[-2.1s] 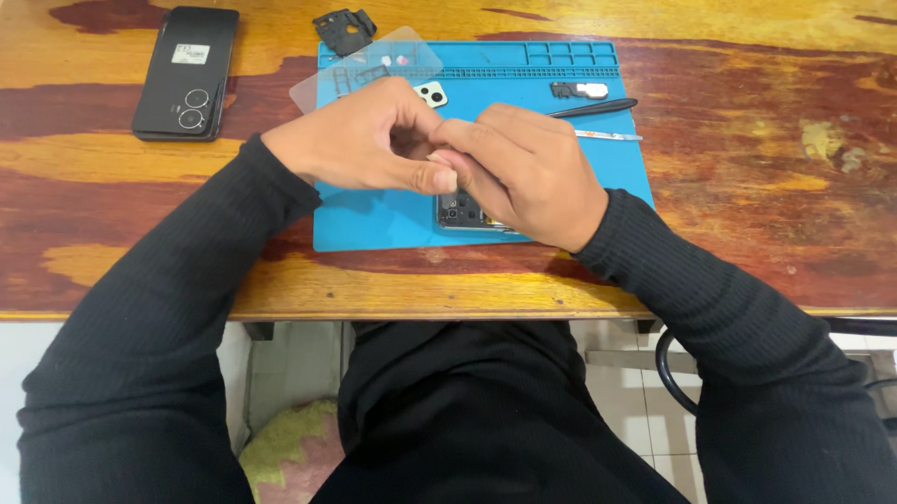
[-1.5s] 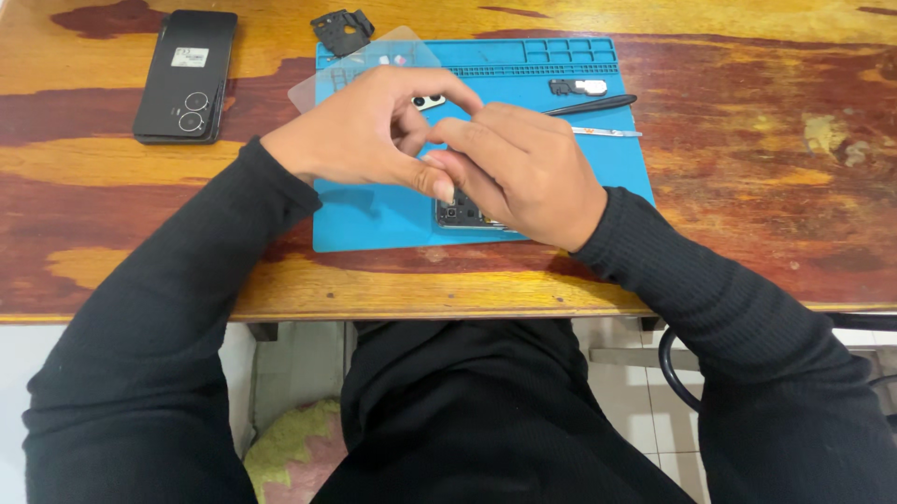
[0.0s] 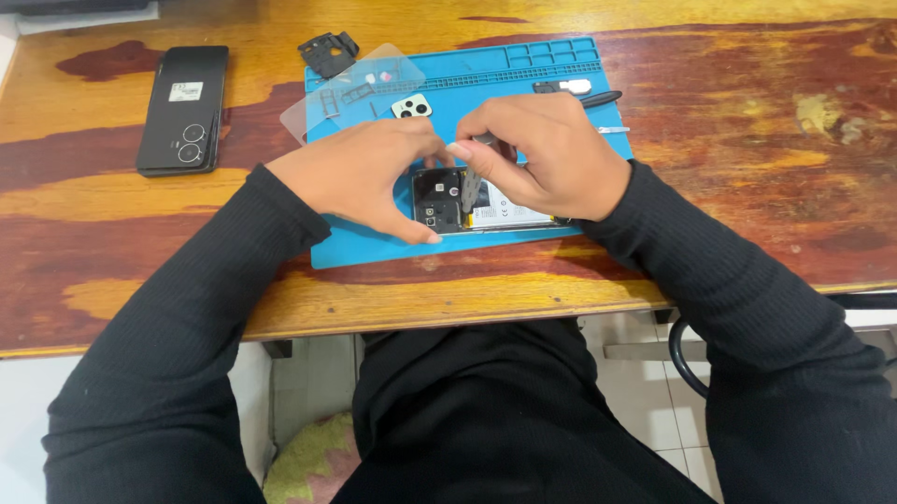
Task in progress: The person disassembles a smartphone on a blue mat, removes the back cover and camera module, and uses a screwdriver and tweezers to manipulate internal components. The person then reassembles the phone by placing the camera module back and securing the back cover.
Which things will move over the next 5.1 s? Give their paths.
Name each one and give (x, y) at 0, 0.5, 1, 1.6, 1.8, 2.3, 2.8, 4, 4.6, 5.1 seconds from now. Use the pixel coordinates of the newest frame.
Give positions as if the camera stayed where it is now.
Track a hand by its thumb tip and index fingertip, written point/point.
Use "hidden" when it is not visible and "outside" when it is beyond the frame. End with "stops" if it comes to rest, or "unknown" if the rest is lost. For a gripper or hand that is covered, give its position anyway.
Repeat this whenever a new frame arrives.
opened smartphone with exposed battery: (491, 199) (491, 199) (491, 199) (491, 199) (491, 199) (491, 199) (491, 199) (482, 196) (476, 193) (471, 191)
silver precision screwdriver: (472, 179) (470, 181) (470, 169) (463, 170) (464, 169) (465, 173) (524, 120) hidden hidden hidden
left hand: (428, 240)/(444, 156) (425, 239)/(442, 156) (458, 221)/(462, 203) (461, 218)/(450, 190) (465, 220)/(444, 187) (464, 219)/(447, 188) (438, 231)/(440, 158) (455, 241)/(460, 165) (445, 239)/(451, 164) (457, 236)/(455, 163)
right hand: (459, 150)/(466, 140) (457, 153)/(462, 142) (439, 183)/(446, 161) (440, 196)/(448, 168) (434, 193)/(438, 154) (439, 198)/(449, 162) (514, 78)/(529, 79) (565, 236)/(575, 196) (539, 196)/(555, 198) (542, 222)/(563, 197)

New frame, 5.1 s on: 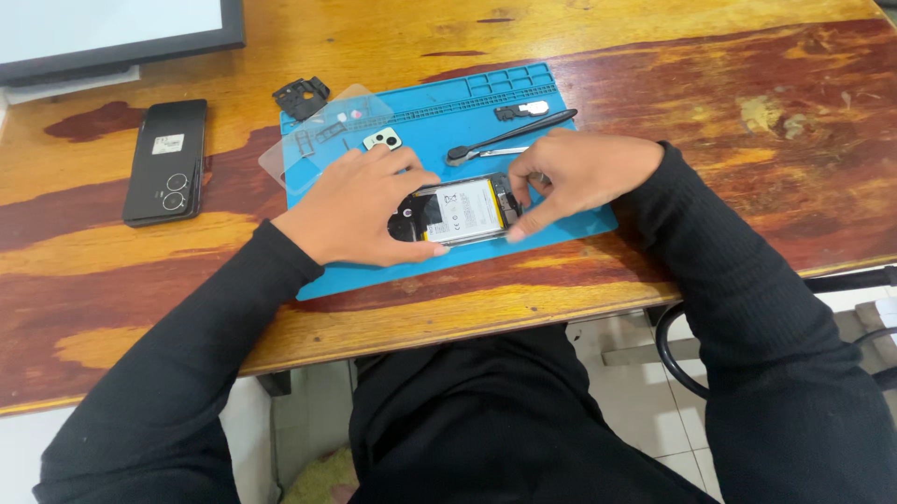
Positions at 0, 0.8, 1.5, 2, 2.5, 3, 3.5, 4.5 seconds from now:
opened smartphone with exposed battery: (448, 214) (450, 214) (450, 213) (447, 211) (446, 212) (445, 213) (447, 216) (440, 172)
left hand: (439, 257)/(432, 190) (445, 254)/(428, 188) (449, 254)/(435, 184) (453, 253)/(447, 179) (459, 250)/(445, 179) (453, 252)/(447, 181) (451, 258)/(447, 177) (425, 174)/(430, 151)
right hand: (517, 237)/(536, 212) (500, 244)/(490, 173) (519, 250)/(485, 172) (525, 235)/(477, 173) (514, 247)/(479, 172) (501, 247)/(469, 174) (504, 246)/(472, 195) (466, 163)/(469, 145)

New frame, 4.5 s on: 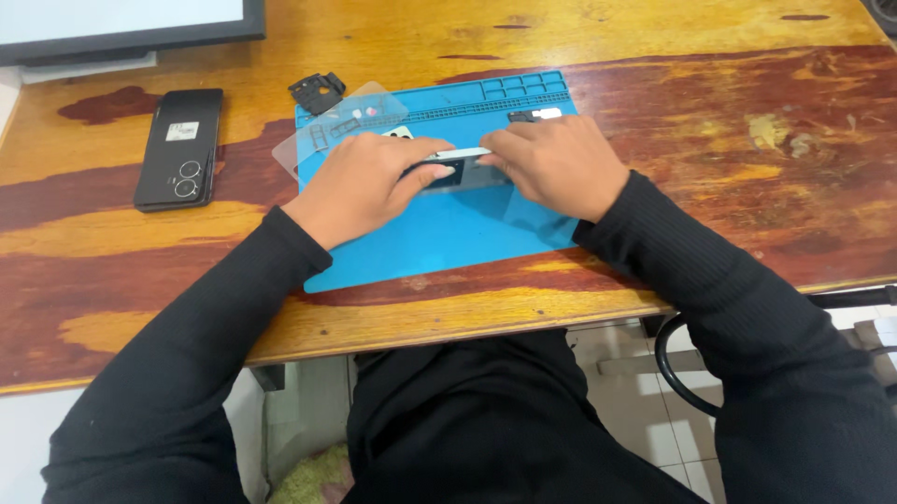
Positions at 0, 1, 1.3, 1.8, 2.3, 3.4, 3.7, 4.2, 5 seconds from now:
opened smartphone with exposed battery: (460, 168) (455, 190) (449, 193) (435, 145) (403, 159) (426, 185) (428, 188) (426, 192) (419, 197)
silver precision screwdriver: hidden hidden hidden (541, 125) (517, 158) (537, 133) (534, 132) hidden hidden
left hand: (445, 169)/(450, 147) (472, 226)/(458, 152) (462, 230)/(456, 151) (447, 194)/(422, 132) (375, 104)/(441, 155) (402, 121)/(498, 159) (408, 127)/(496, 161) (406, 130)/(491, 162) (404, 126)/(490, 170)
right hand: (484, 162)/(488, 144) (487, 161)/(490, 141) (489, 162)/(497, 148) (504, 127)/(515, 127) (473, 153)/(466, 123) (492, 122)/(484, 124) (490, 129)/(493, 143) (490, 122)/(486, 144) (484, 133)/(491, 147)

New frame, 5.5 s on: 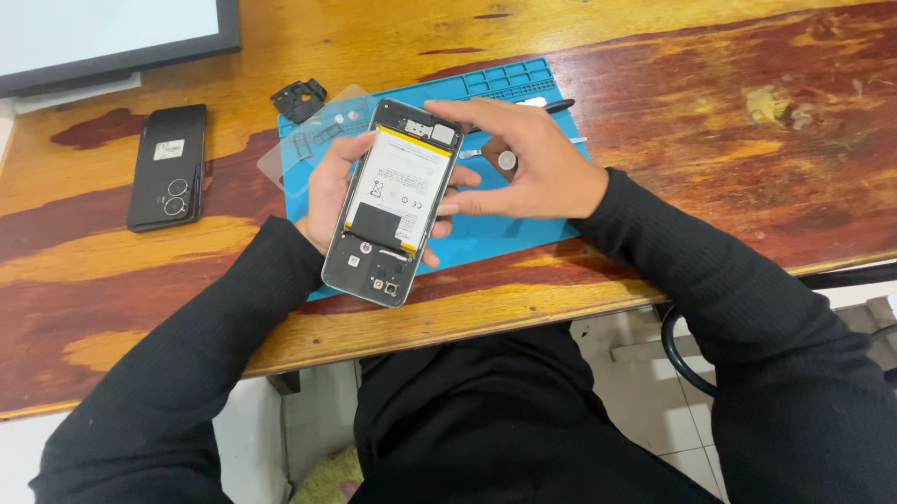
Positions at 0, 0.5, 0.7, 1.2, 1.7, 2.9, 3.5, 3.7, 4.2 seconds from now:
silver precision screwdriver: (506, 161) (501, 168) (503, 166) (502, 157) (506, 152) (519, 140) (517, 149) stops
left hand: (366, 127)/(459, 149) (372, 129)/(466, 165) (370, 130)/(465, 165) (366, 130)/(457, 138) (367, 117)/(462, 145) (362, 113)/(468, 159) (353, 109)/(455, 149) stops
right hand: (450, 209)/(426, 102) (443, 226)/(443, 125) (445, 219)/(440, 114) (451, 200)/(437, 87) (457, 206)/(438, 104) (462, 144)/(441, 134) (458, 175)/(436, 88) stops

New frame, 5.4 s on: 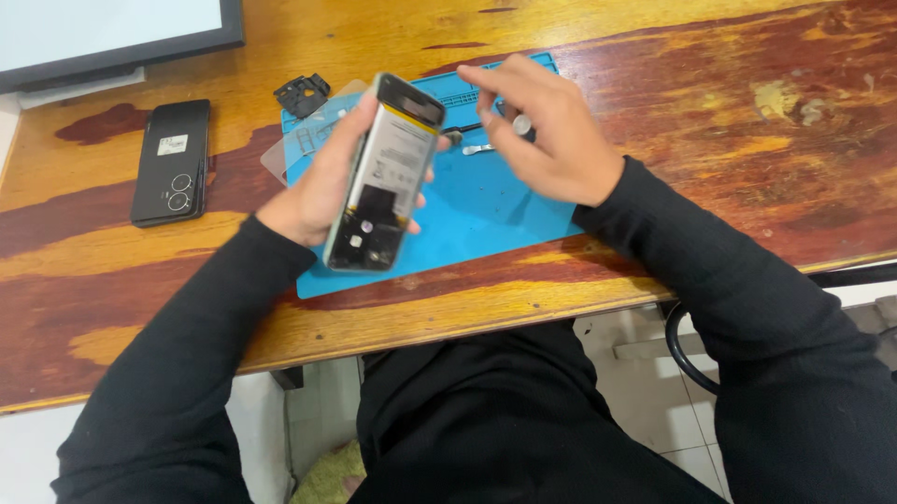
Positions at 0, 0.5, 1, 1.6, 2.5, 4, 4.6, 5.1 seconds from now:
opened smartphone with exposed battery: (385, 174) (315, 148) (327, 157) (324, 160) (325, 160) (316, 160) (288, 139) (287, 130)
silver precision screwdriver: (520, 125) (541, 127) (503, 125) (554, 69) (506, 147) (409, 217) (417, 159) (384, 164)
small black and silver speaker module: hidden hidden hidden (519, 99) (475, 152) (375, 229) (387, 167) (350, 170)
left hand: (360, 92)/(442, 130) (319, 75)/(345, 144) (336, 86)/(359, 154) (335, 87)/(362, 148) (336, 87)/(364, 147) (321, 80)/(354, 156) (271, 56)/(325, 116) (265, 47)/(316, 105)
right hand: (495, 122)/(463, 71) (514, 96)/(536, 105) (490, 136)/(493, 111) (544, 91)/(550, 65) (503, 172)/(498, 161) (423, 235)/(406, 218) (421, 175)/(412, 162) (389, 177)/(380, 162)

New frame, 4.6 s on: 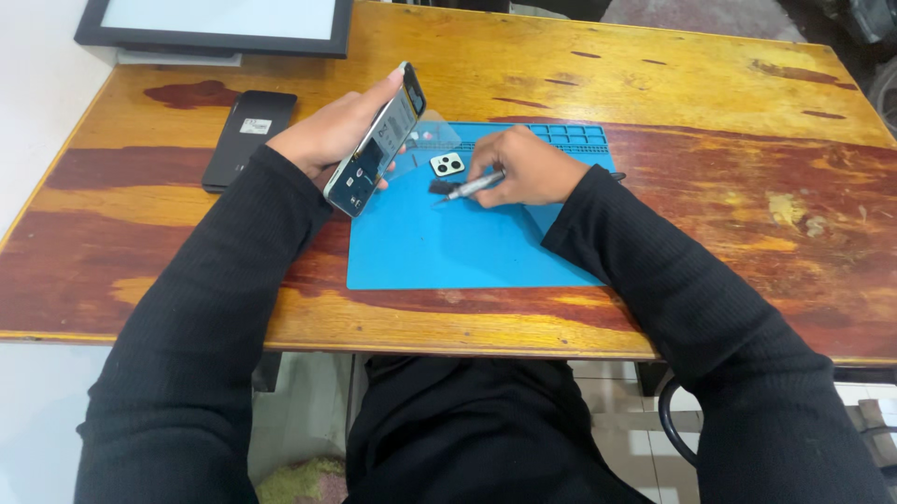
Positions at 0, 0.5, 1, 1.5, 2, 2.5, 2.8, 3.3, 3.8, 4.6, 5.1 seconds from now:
opened smartphone with exposed battery: (377, 140) (377, 133) (376, 128) (378, 132) (373, 126) (367, 118) (366, 118) (419, 160) (427, 201) (421, 205) (418, 203)
silver precision screwdriver: (475, 185) (446, 182) (426, 238) (523, 139) (456, 182) (438, 183) (456, 166) (545, 150) (527, 158) (512, 161) (514, 162)
small black and silver speaker module: (446, 186) (414, 180) (394, 241) (495, 136) (423, 181) (402, 181) (422, 160) (517, 145) hidden hidden hidden
left hand: (397, 71)/(406, 131) (394, 63)/(399, 121) (388, 59)/(397, 114) (394, 63)/(399, 125) (386, 57)/(396, 126) (379, 50)/(392, 115) (375, 47)/(388, 117) (438, 94)/(448, 151) (465, 141)/(468, 184) (451, 189)/(456, 194) (444, 184)/(445, 197)
right hand: (476, 199)/(470, 186) (449, 194)/(443, 180) (435, 252)/(424, 237) (524, 152)/(518, 140) (459, 198)/(450, 185) (437, 199)/(431, 185) (460, 180)/(454, 167) (545, 163)/(545, 148) (517, 159)/(520, 162) (507, 158)/(528, 175) (503, 163)/(520, 158)

